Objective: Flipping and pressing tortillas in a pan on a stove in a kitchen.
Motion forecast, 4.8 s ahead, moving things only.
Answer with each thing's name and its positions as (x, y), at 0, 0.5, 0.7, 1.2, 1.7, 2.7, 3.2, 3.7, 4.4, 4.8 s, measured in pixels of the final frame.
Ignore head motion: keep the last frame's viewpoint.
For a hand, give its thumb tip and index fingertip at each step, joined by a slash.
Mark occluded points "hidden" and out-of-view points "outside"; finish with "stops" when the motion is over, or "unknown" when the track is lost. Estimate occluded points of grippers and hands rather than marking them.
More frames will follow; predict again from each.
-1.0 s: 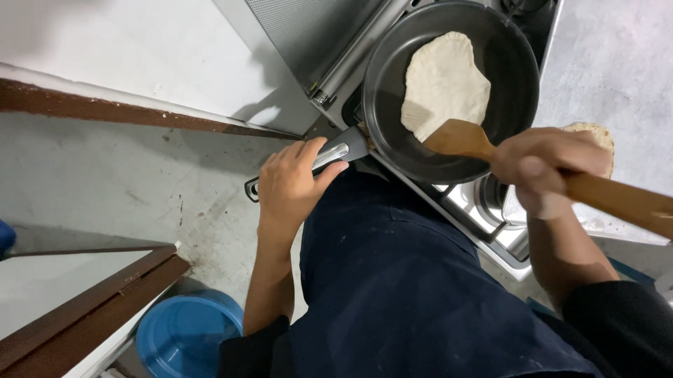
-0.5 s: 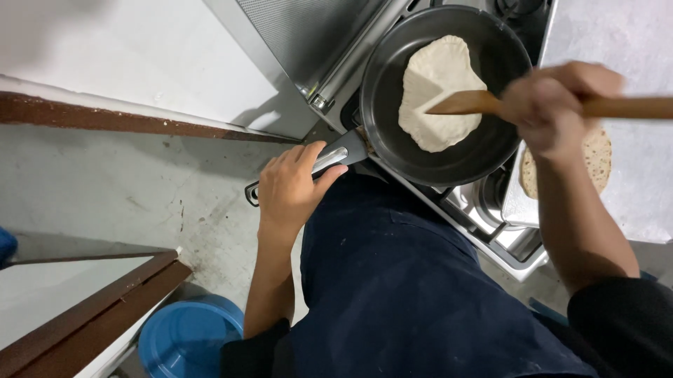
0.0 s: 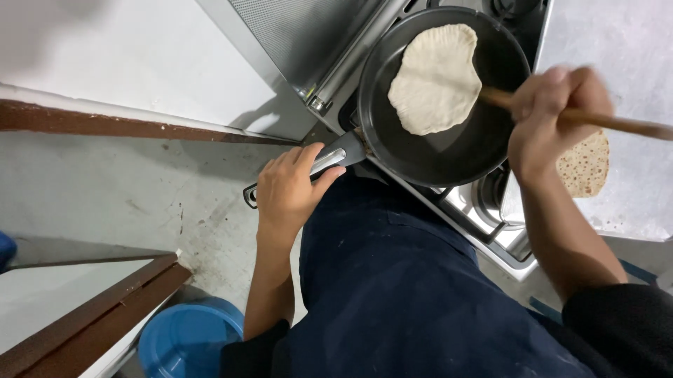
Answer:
wooden spatula: (563, 113) (533, 137) (540, 111) (510, 93) (496, 99) (498, 135) (526, 147) (502, 149) (497, 150) (512, 142)
pale uncooked tortilla: (435, 80) (422, 129) (440, 97) (436, 90) (432, 83) (432, 84) (434, 83) (435, 97) (431, 102) (429, 99)
right hand: (562, 80)/(544, 110) (524, 106)/(516, 132) (533, 79)/(525, 112) (478, 60)/(480, 92) (477, 72)/(473, 97) (478, 109)/(484, 137) (503, 115)/(502, 141) (474, 120)/(476, 145) (471, 125)/(481, 152) (472, 120)/(472, 135)

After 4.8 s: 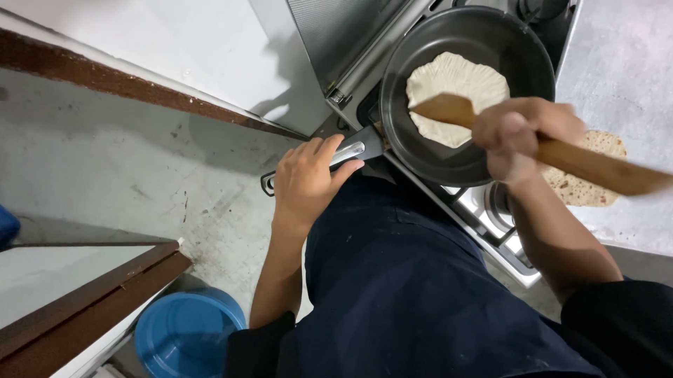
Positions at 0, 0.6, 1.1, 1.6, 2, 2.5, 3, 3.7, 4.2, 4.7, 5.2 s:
wooden spatula: (538, 146) (515, 142) (509, 129) (531, 126) (534, 139) (508, 115) (514, 155) (525, 147) (536, 137) (516, 126) (583, 125)
pale uncooked tortilla: (456, 98) (457, 96) (458, 94) (458, 96) (458, 94) (457, 91) (463, 107) (464, 108) (463, 106) (462, 102) (462, 79)
right hand: (500, 121)/(496, 136) (495, 110)/(494, 140) (493, 98)/(493, 129) (510, 91)/(505, 124) (512, 101)/(506, 131) (494, 87)/(489, 121) (497, 123)/(492, 149) (495, 107)/(491, 140) (509, 99)/(504, 130) (501, 95)/(495, 120) (584, 81)/(564, 112)

